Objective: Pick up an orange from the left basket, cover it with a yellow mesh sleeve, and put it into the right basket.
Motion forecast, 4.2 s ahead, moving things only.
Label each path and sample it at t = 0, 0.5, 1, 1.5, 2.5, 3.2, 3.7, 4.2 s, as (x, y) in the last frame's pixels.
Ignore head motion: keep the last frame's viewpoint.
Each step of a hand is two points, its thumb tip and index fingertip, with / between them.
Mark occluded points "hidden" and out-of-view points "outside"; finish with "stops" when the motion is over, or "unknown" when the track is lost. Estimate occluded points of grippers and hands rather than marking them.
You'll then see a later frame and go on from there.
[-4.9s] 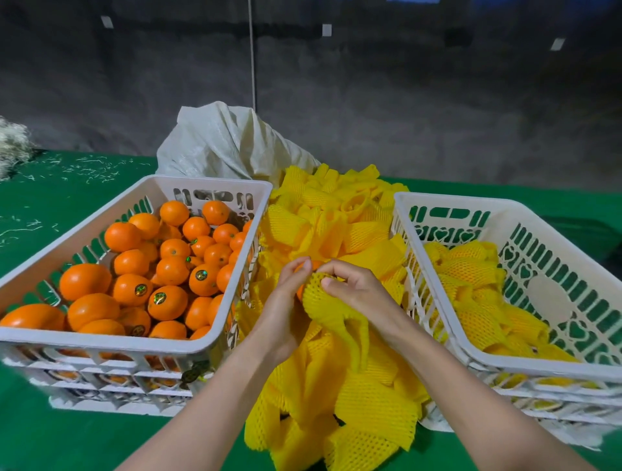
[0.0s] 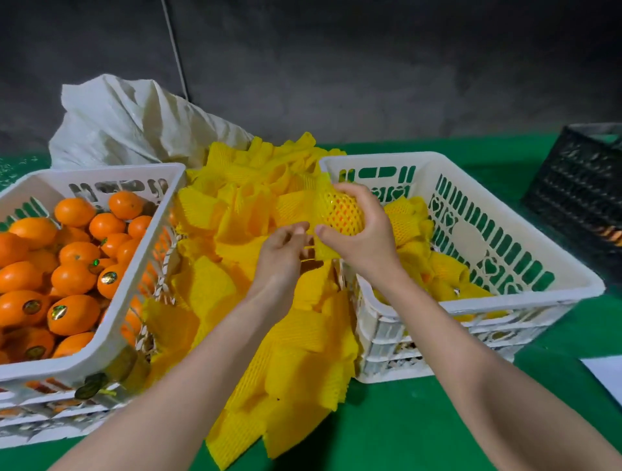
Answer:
yellow mesh sleeve: (336, 214) (406, 214) (401, 212) stops
orange: hidden hidden hidden hidden (149, 269) (113, 214) (202, 249) (215, 254)
yellow mesh sleeve: hidden hidden hidden hidden (158, 261) (178, 279) (227, 309) (240, 282)
left hand: (301, 227)/(313, 225) (374, 253)/(380, 244) (345, 249)/(355, 237) (200, 254)/(210, 244) (151, 275)/(155, 258) (116, 206)/(138, 195) (198, 240)/(206, 229) (217, 252)/(218, 231)
right hand: (314, 225)/(329, 186) (404, 252)/(403, 216) (334, 200)/(333, 186) (297, 227)/(305, 228) (161, 227)/(165, 217) (181, 231)/(183, 237) (214, 265)/(208, 265) (251, 244)/(244, 255)

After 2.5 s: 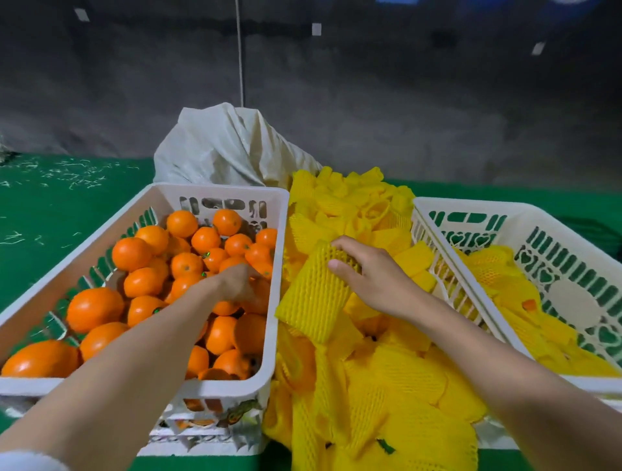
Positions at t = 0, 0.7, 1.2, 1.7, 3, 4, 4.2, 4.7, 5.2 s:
orange: (253, 288) (291, 242) (355, 283) (373, 292) (374, 318) (381, 318) (382, 325) (388, 315) (473, 273)
yellow mesh sleeve: (316, 291) (359, 316) (393, 352) (397, 324) (376, 325) (380, 318) (381, 327) (387, 320) (468, 278)
left hand: (256, 295)/(257, 278) (312, 238)/(303, 225) (362, 277)/(358, 265) (398, 295)/(370, 268) (344, 271)/(345, 317) (370, 279)/(397, 300) (395, 293)/(405, 302) (382, 286)/(385, 282) (441, 274)/(437, 264)
right hand: (326, 259)/(323, 249) (368, 269)/(368, 275) (383, 305)/(383, 306) (412, 287)/(411, 299) (408, 282)/(365, 282) (404, 291)/(389, 287) (399, 282)/(397, 301) (384, 333)/(385, 278) (457, 285)/(469, 248)

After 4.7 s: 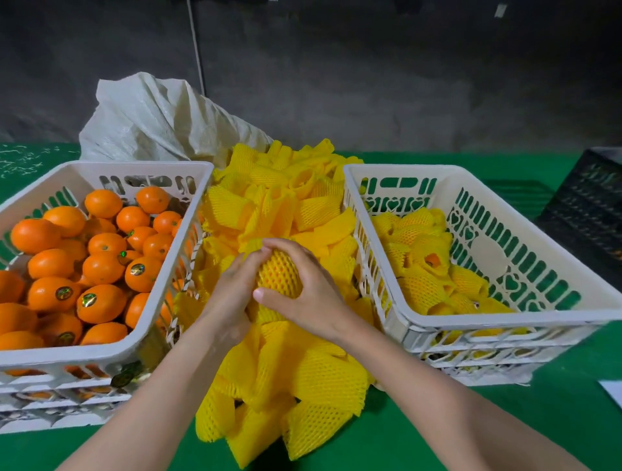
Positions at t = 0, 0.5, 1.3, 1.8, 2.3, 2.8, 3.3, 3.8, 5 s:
orange: (277, 275) (355, 229) (436, 243) (468, 248) stops
yellow mesh sleeve: (275, 280) (351, 234) (435, 244) (469, 248) stops
orange: (143, 273) (143, 273) (143, 273) (143, 273) (143, 273) (143, 273) (149, 272) (139, 214) (268, 278)
yellow mesh sleeve: hidden hidden hidden hidden hidden (216, 235) (212, 271) (237, 299) (302, 313)
left hand: (267, 247)/(277, 245) (320, 231)/(328, 224) (436, 274)/(440, 261) (362, 250)/(370, 239) (170, 257)/(187, 238) (104, 263)/(115, 244) (142, 271)/(144, 256) (158, 212)/(132, 196) (294, 293)/(273, 254)
right hand: (256, 290)/(261, 238) (334, 241)/(345, 204) (441, 240)/(458, 210) (375, 202)/(371, 187) (253, 305)/(222, 281) (229, 223)/(233, 197) (215, 256)/(222, 234) (257, 272)/(260, 268) (307, 267)/(301, 268)

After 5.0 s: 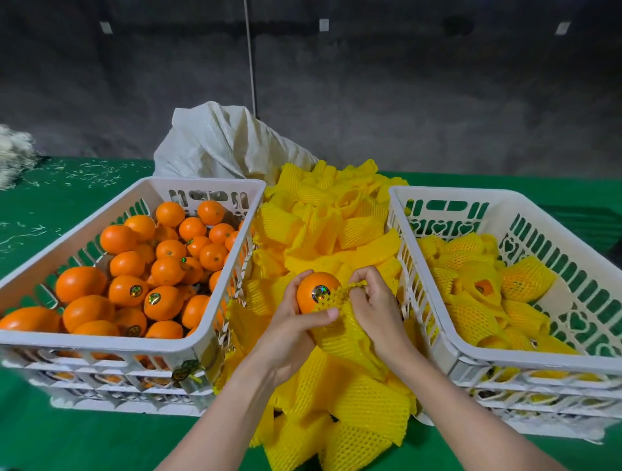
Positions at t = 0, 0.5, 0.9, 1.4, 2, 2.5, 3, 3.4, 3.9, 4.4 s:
orange: (318, 293) (325, 300) (318, 293) (315, 301) (326, 304) (329, 292) (325, 297) (320, 303) (328, 298) (307, 291)
yellow mesh sleeve: (348, 330) (333, 310) (326, 303) (316, 305) (328, 305) (330, 292) (323, 299) (319, 304) (328, 298) (307, 291)
left hand: (343, 310)/(322, 270) (306, 273)/(329, 273) (291, 262)/(326, 269) (297, 258)/(291, 294) (299, 256)/(305, 292) (298, 253)/(332, 272) (310, 258)/(339, 279) (317, 267)/(346, 289) (290, 261)/(315, 277) (284, 261)/(301, 282)
right hand: (353, 286)/(348, 286) (347, 257)/(352, 270) (337, 256)/(333, 288) (333, 259)/(323, 276) (336, 265)/(310, 278) (343, 256)/(324, 260) (350, 246)/(344, 281) (333, 255)/(338, 285) (338, 260)/(329, 271) (320, 268)/(305, 264)

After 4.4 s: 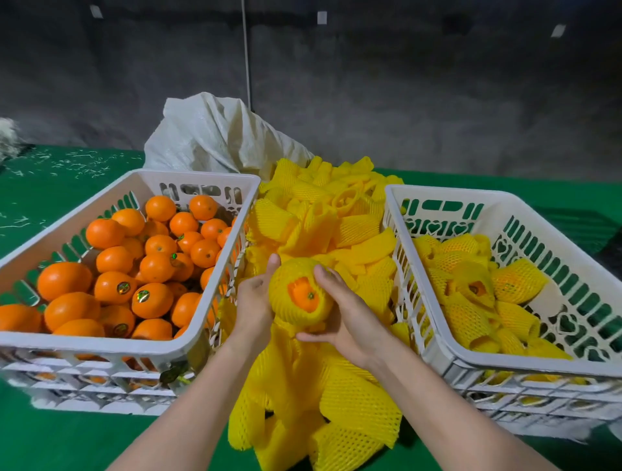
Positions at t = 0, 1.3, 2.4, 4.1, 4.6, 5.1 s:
orange: (157, 267) (157, 267) (160, 265) (290, 281) (299, 296) (311, 294)
yellow mesh sleeve: hidden hidden hidden (326, 316) (317, 323) (323, 300)
left hand: (278, 261)/(295, 282) (274, 250)/(273, 261) (167, 279)/(157, 252) (296, 267)/(286, 265) (289, 274)/(311, 285) (293, 267)/(320, 273)
right hand: (315, 269)/(300, 264) (378, 202)/(376, 201) (230, 238)/(229, 224) unknown

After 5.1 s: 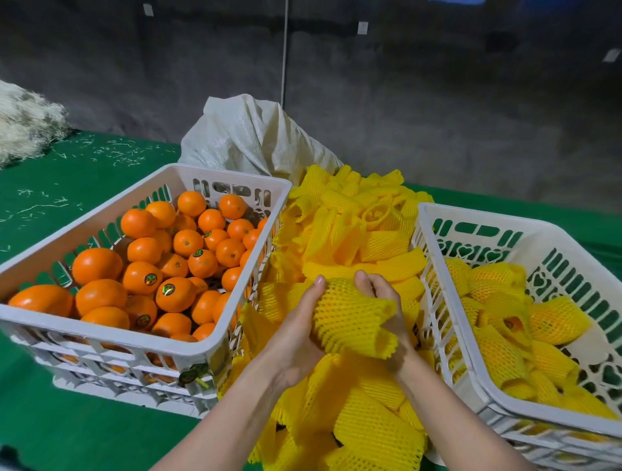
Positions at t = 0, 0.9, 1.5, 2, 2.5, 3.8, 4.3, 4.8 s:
orange: (340, 311) (336, 306) (336, 307) (333, 302) (457, 249) (442, 238) (442, 238) hidden
yellow mesh sleeve: (352, 319) (338, 308) (334, 308) (331, 301) (447, 251) (441, 235) stops
left hand: (326, 281)/(351, 289) (311, 264)/(326, 288) (328, 270)/(360, 295) (340, 274)/(350, 280) (397, 266)/(408, 272) (320, 237)/(330, 237) (162, 244)/(175, 232) (188, 303)/(196, 283)
right hand: (355, 277)/(353, 278) (348, 273)/(322, 283) (352, 279)/(351, 289) (350, 281)/(351, 256) (427, 245)/(452, 220) (357, 223)/(353, 221) (211, 278)/(217, 278) (221, 279)/(220, 279)

